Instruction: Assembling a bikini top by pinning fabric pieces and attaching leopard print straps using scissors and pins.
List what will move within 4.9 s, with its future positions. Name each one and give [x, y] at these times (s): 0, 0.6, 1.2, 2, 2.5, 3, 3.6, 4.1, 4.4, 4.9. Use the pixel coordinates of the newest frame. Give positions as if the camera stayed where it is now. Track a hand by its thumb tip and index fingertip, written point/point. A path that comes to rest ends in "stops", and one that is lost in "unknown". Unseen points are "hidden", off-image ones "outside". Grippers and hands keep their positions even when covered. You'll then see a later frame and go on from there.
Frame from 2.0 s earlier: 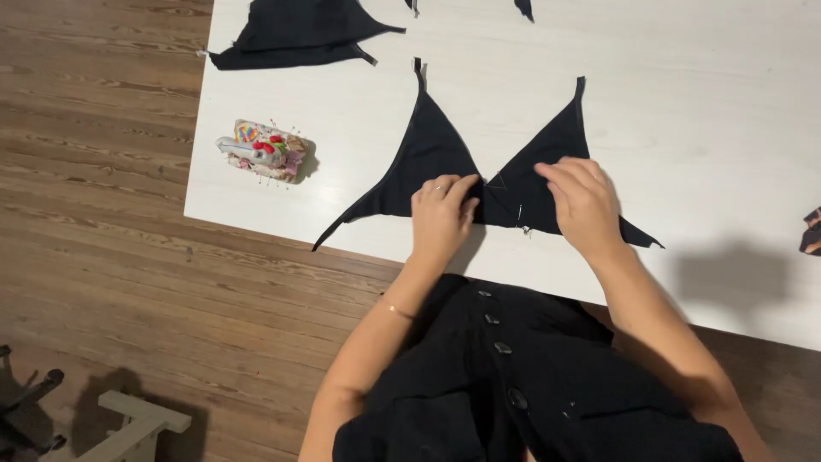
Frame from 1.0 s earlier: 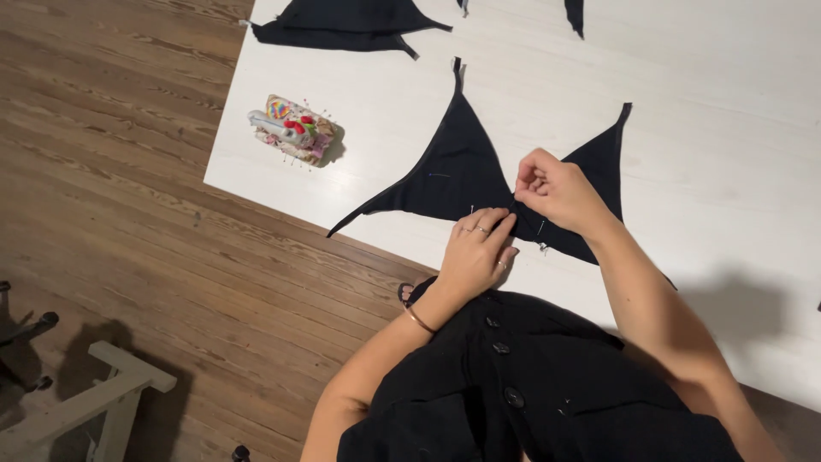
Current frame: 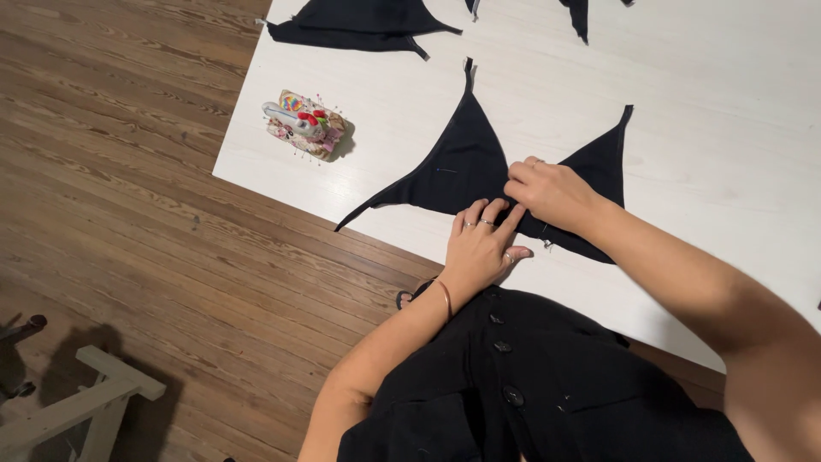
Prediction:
sewing pin: [446, 171] [446, 171] [446, 171] [446, 171] [446, 171] [446, 171] [492, 135] [534, 103] [534, 114] [538, 107]
left hand: [531, 252]/[522, 207] [532, 256]/[523, 207] [536, 251]/[515, 208] [542, 259]/[524, 223] [539, 247]/[524, 221] [501, 243]/[470, 199] [380, 214]/[372, 192] [360, 205]/[351, 180] [355, 181]/[348, 190] [346, 187]/[337, 177]
right hand: [519, 188]/[520, 192] [517, 193]/[514, 193] [517, 184]/[516, 195] [534, 178]/[529, 173] [539, 167]/[537, 162] [510, 270]/[504, 206] [446, 175]/[449, 174] [536, 101]/[539, 105] [538, 113]/[540, 113] [577, 138]/[608, 99]

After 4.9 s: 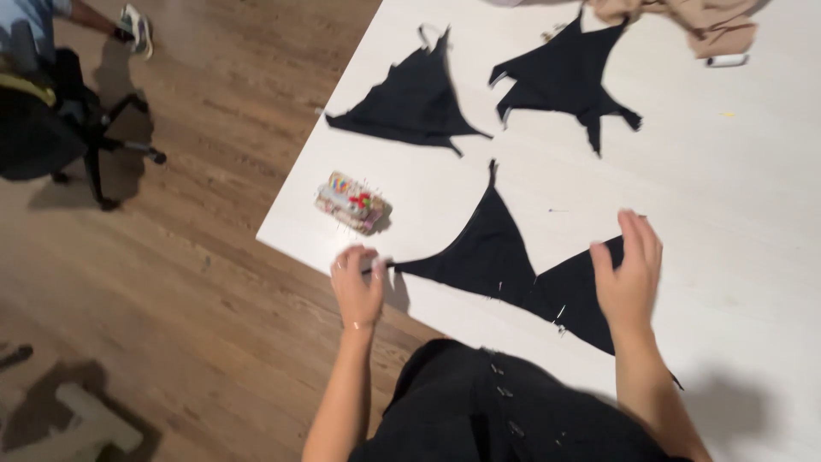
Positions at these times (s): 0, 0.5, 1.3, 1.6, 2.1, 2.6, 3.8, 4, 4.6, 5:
pinned black bikini top: [530, 294] [577, 288] stops
triangular black fabric pieces: [410, 103] [410, 103] [410, 103] [410, 103] [410, 103] [410, 103] [391, 54] [401, 96] [402, 110] [402, 110]
roll of leopard print elastic: hidden hidden hidden hidden hidden hidden [420, 95] [480, 118] [469, 225] [517, 276]
left hand: [382, 263]/[374, 252] [508, 274]/[488, 233] [593, 280]/[569, 230] [611, 289]/[588, 241] [439, 243]/[379, 226] [370, 205]/[318, 177] [373, 65]/[372, 41] [417, 140]/[430, 101] [472, 244]/[474, 210] [520, 301]/[529, 259]
right hand: [595, 244]/[622, 215] [557, 305]/[586, 264] [700, 325]/[738, 285] outside [780, 281]/outside [481, 172]/[488, 151] [413, 121]/[424, 65] [471, 157]/[491, 84] [508, 232]/[510, 226] [554, 267]/[554, 281]

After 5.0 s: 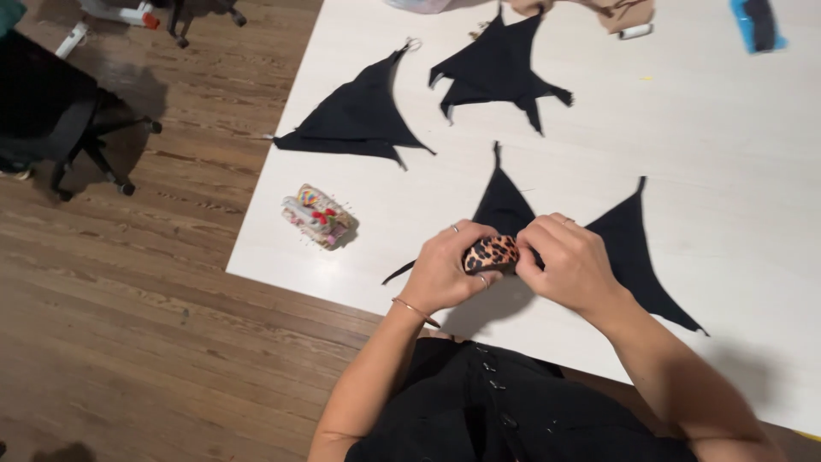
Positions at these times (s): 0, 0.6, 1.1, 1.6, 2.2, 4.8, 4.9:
roll of leopard print elastic: [490, 254] [627, 296] [677, 337] [657, 339] [569, 331] [372, 197] [379, 200]
sewing pin: hidden [745, 230] [811, 242] stops
left hand: [498, 277]/[498, 235] [633, 305]/[636, 267] [675, 352]/[687, 320] [639, 361]/[662, 307] [568, 344]/[580, 301] [424, 203]/[449, 175] [504, 212]/[530, 176]
right hand: [523, 238]/[526, 252] [764, 232]/[757, 231] [783, 268]/[776, 263] [670, 341]/[654, 318] [719, 279]/[719, 272] unknown

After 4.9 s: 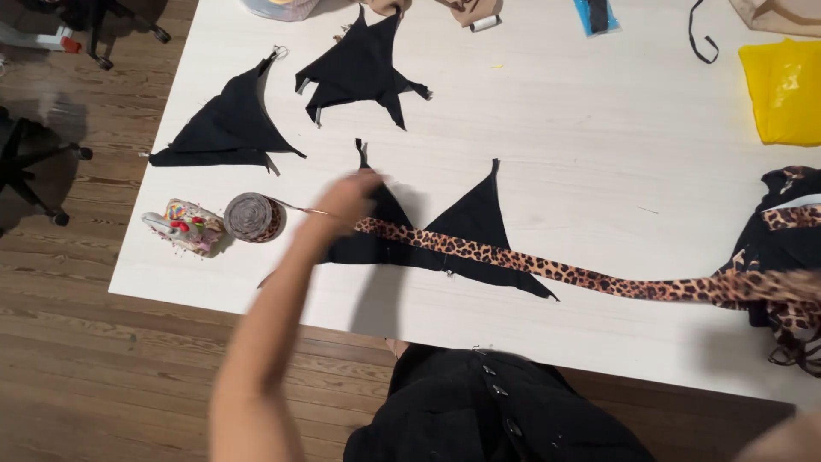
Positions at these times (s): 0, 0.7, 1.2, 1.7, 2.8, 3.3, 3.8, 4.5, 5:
roll of leopard print elastic: [244, 216] [255, 252] [241, 273] [231, 258] [250, 219] [254, 239] [251, 231] [230, 245] [260, 201]
left hand: [364, 215]/[386, 178] [487, 299]/[481, 293] [380, 337]/[352, 344] [290, 324]/[283, 333] [255, 327]/[247, 336] [279, 403]/[288, 407] [287, 197]/[282, 198] [340, 261]/[325, 210] [322, 221]/[300, 194]

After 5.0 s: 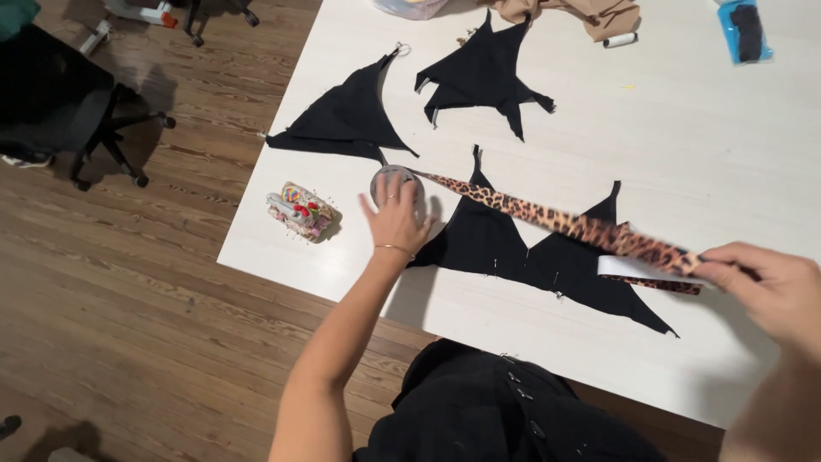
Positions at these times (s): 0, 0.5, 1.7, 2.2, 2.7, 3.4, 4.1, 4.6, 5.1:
roll of leopard print elastic: [395, 187] [333, 173] [323, 171] stops
black bra with leopard print band: hidden hidden outside outside outside [713, 336] [625, 271] [590, 307] [557, 304]
left hand: [432, 215]/[416, 186] [389, 201]/[389, 182] [435, 164]/[413, 131] [622, 248]/[587, 208] outside [695, 331]/[694, 325] [425, 257]/[439, 245] [425, 314]/[450, 299] [377, 266]/[392, 240]
right hand: [703, 269]/[698, 257] [772, 290]/[764, 279] outside outside outside [724, 307]/[718, 290] outside [765, 364]/[755, 341] [769, 359]/[778, 325]

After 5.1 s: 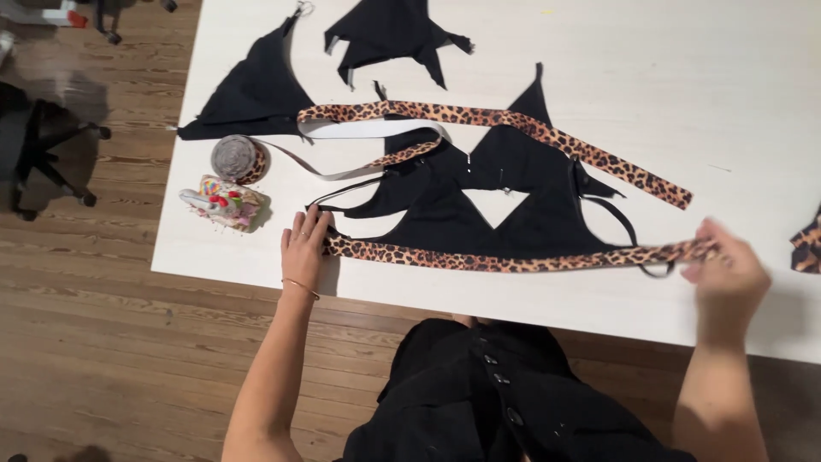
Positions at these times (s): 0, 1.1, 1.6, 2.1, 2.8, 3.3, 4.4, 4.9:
left hand: [320, 243]/[328, 214] [433, 264]/[424, 235] [387, 164]/[388, 154] [500, 205]/[494, 191] [409, 270]/[400, 266] [395, 254]/[394, 250] [404, 254]/[398, 253] [406, 255]/[401, 254]
right hand: [700, 264]/[705, 228] [689, 228]/[678, 219] [637, 176]/[654, 174] [508, 190]/[506, 188] [725, 315]/[731, 307] [700, 296]/[708, 301] [699, 288]/[708, 301] [698, 284]/[709, 299]

